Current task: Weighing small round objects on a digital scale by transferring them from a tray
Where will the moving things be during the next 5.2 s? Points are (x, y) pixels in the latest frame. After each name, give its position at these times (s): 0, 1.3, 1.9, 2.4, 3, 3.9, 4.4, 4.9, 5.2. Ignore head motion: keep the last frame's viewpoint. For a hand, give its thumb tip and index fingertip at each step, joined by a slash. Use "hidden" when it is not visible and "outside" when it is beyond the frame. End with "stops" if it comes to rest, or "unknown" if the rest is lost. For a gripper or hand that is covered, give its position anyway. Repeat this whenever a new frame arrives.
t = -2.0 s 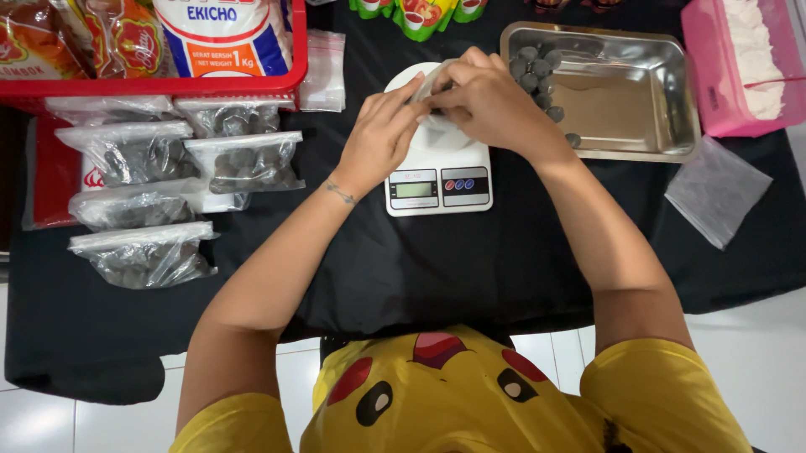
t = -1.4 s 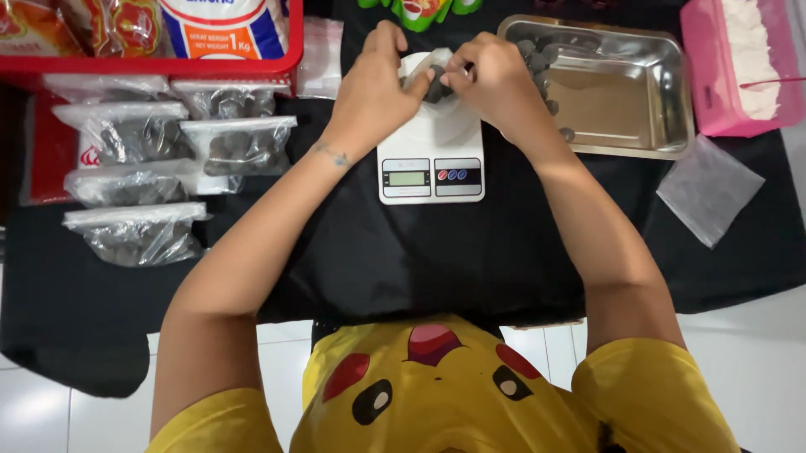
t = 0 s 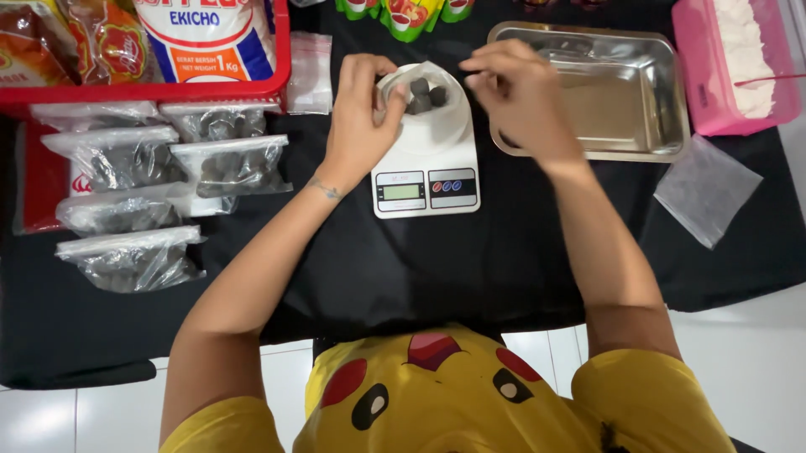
dark grey ball: hidden (559, 139) (570, 118) (588, 51) (574, 46) (564, 41) (557, 49) (557, 62) (555, 65)
left hand: (400, 86)/(395, 74) (394, 119)/(377, 76) (395, 122)/(378, 77) (397, 122)/(380, 77) stops
right hand: (473, 74)/(462, 68) (557, 149)/(561, 137) (566, 127)/(568, 112) (575, 67)/(597, 39) (555, 64)/(588, 37) (557, 63)/(580, 29) (548, 66)/(571, 37) (534, 75)/(581, 57) (530, 76)/(579, 63)

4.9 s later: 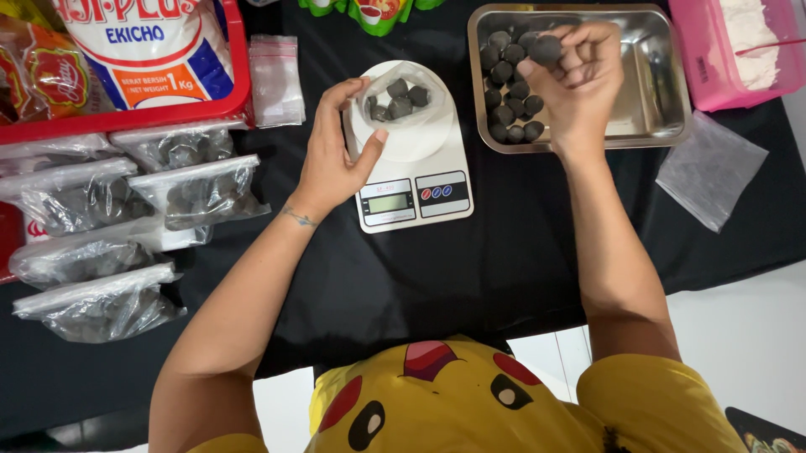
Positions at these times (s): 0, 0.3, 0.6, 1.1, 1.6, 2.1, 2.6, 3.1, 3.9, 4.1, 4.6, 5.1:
dark grey ball: (545, 50) (544, 54) (540, 57) (535, 56) (535, 46) (529, 44) (527, 48) (507, 53) (476, 46) (460, 50) (422, 67) (399, 86)
right hand: (521, 66)/(572, 44) (517, 67)/(570, 50) (514, 70)/(567, 53) (512, 68)/(559, 49) (520, 64)/(548, 39) (525, 58)/(539, 44) (516, 67)/(541, 47) (497, 72)/(519, 33) (470, 58)/(484, 34) (456, 65)/(465, 39) (430, 79)/(423, 54) (407, 92)/(398, 72)

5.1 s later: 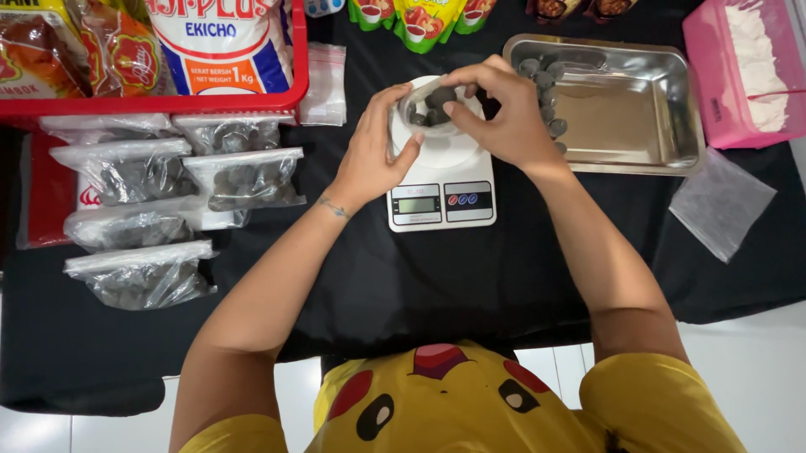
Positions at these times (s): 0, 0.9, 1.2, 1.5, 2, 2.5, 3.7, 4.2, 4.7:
dark grey ball: (443, 96) (430, 97) (423, 99) (422, 99) (420, 100) hidden (428, 100) (426, 103) (433, 99)
left hand: (420, 133)/(408, 91) (420, 134)/(408, 92) (420, 134)/(409, 91) (419, 134)/(408, 91) (419, 134)/(409, 91) (419, 135)/(424, 105) (416, 135)/(419, 102) stops
right hand: (449, 102)/(445, 83) (437, 100)/(434, 89) (423, 107)/(430, 96) (423, 107)/(435, 100) (422, 108)/(436, 101) (429, 107)/(435, 104) (436, 121)/(437, 118) (435, 123)/(429, 97) (558, 48)/(556, 41)

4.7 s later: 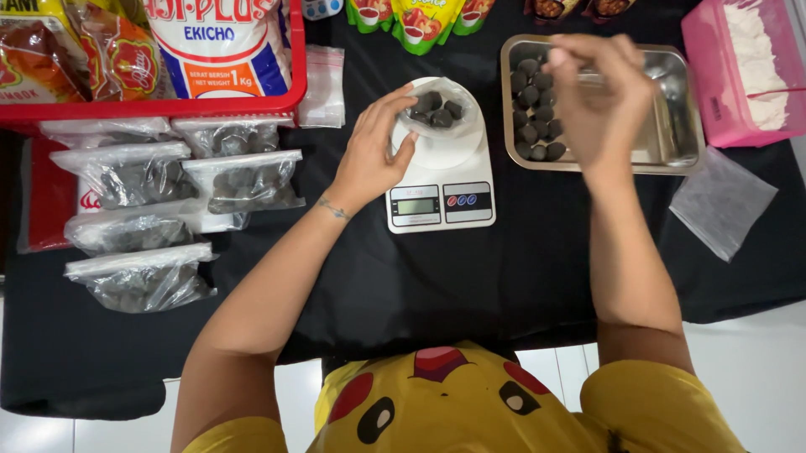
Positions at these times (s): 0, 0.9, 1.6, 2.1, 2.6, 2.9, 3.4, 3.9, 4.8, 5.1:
dark grey ball: (554, 127) (554, 127) (554, 127) (554, 127) (558, 125) (561, 120) (610, 59) (619, 59) stops
right hand: (555, 49)/(553, 41) (657, 45)/(660, 45) (581, 109)/(582, 101) (551, 132)/(559, 120) (548, 136)/(561, 121) (553, 132)/(561, 115) (592, 68)/(620, 51) (595, 65)/(640, 56) (598, 61)/(641, 52) (601, 59)/(640, 50)

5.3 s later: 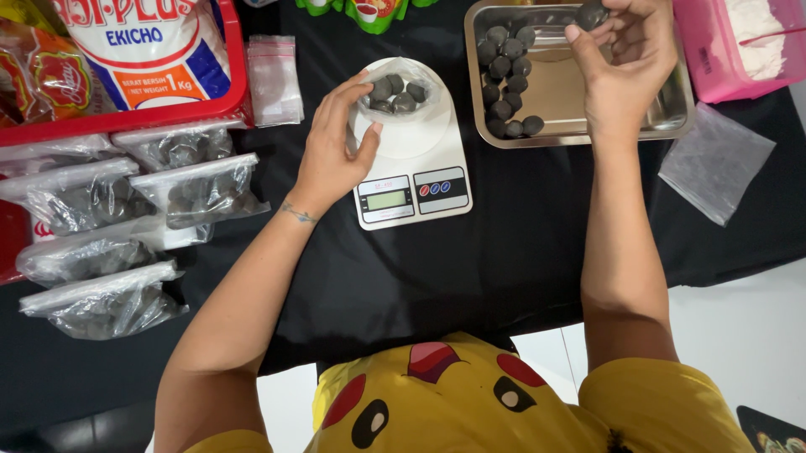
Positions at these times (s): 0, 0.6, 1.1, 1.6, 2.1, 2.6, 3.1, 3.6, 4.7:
dark grey ball: (591, 15) (588, 12) (584, 14) (582, 15) (580, 16) (579, 17) (578, 18) (571, 19) (539, 27)
right hand: (569, 21)/(609, 7) (572, 21)/(602, 3) (577, 20)/(612, 8) (579, 18)/(606, 4) (573, 21)/(600, 3) (570, 21)/(601, 2) (559, 28)/outside (553, 30)/(578, 4) (528, 46)/(546, 13)

